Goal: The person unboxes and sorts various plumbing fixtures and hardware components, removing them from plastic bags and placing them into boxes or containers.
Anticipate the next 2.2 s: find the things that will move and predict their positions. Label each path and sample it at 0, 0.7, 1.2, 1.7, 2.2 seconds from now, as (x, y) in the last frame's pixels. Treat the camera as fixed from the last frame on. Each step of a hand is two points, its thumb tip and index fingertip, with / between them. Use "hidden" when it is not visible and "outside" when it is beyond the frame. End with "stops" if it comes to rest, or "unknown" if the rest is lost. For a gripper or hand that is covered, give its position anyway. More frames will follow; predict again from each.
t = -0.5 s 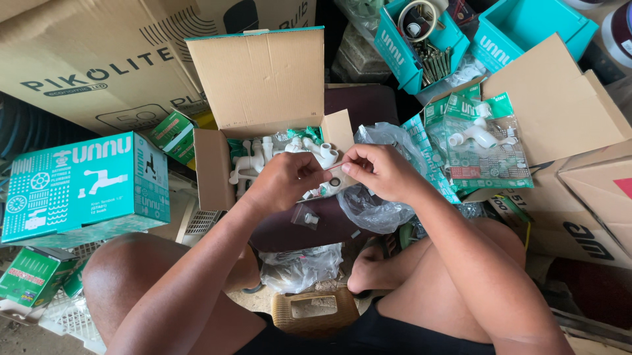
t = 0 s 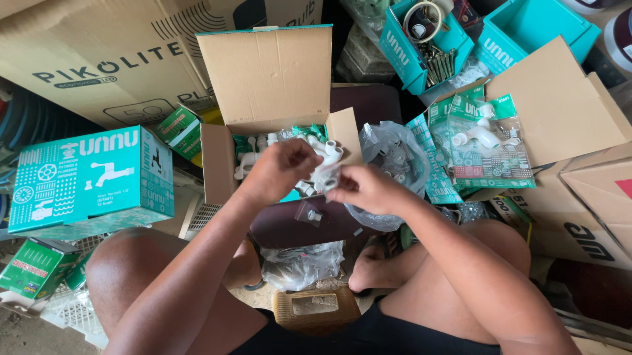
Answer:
small clear plastic packet with white fitting: (326, 178) (292, 216) (294, 212) (303, 213) (303, 213)
left hand: (318, 161)/(317, 163) (302, 152)/(302, 157) (310, 154)/(309, 157) (308, 146)/(308, 149) (311, 147)/(310, 151)
right hand: (330, 192)/(337, 191) (296, 225)/(305, 221) (305, 234)/(314, 228) (380, 192)/(385, 194) (372, 177)/(379, 177)

